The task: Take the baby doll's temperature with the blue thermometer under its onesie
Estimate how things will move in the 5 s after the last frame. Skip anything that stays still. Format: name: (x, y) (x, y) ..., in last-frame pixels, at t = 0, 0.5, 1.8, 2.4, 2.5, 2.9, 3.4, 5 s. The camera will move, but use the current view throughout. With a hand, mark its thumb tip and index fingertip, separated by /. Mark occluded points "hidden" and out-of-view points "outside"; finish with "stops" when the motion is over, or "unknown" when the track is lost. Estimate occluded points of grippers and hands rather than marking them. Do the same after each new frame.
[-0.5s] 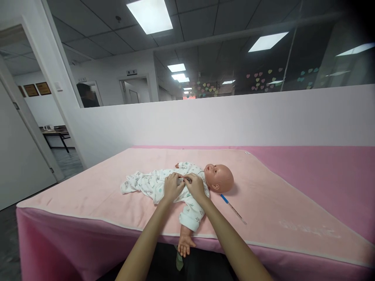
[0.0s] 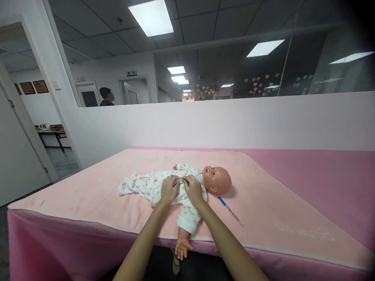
left hand: (179, 181)/(182, 181) (178, 179)/(180, 179) (170, 182)/(172, 180) (171, 183)/(171, 180) (170, 183)/(171, 180) (170, 182)/(170, 182) (170, 183)/(172, 183) unknown
right hand: (185, 180)/(181, 180) (187, 178)/(184, 178) (175, 181)/(175, 181) stops

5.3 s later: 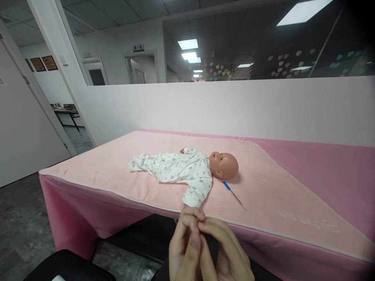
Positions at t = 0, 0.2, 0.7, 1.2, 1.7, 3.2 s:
left hand: (194, 230)/(197, 234) (188, 204)/(198, 204) (195, 203)/(206, 198) (196, 203)/(206, 211) (199, 214)/(207, 215) (190, 231)/(198, 211)

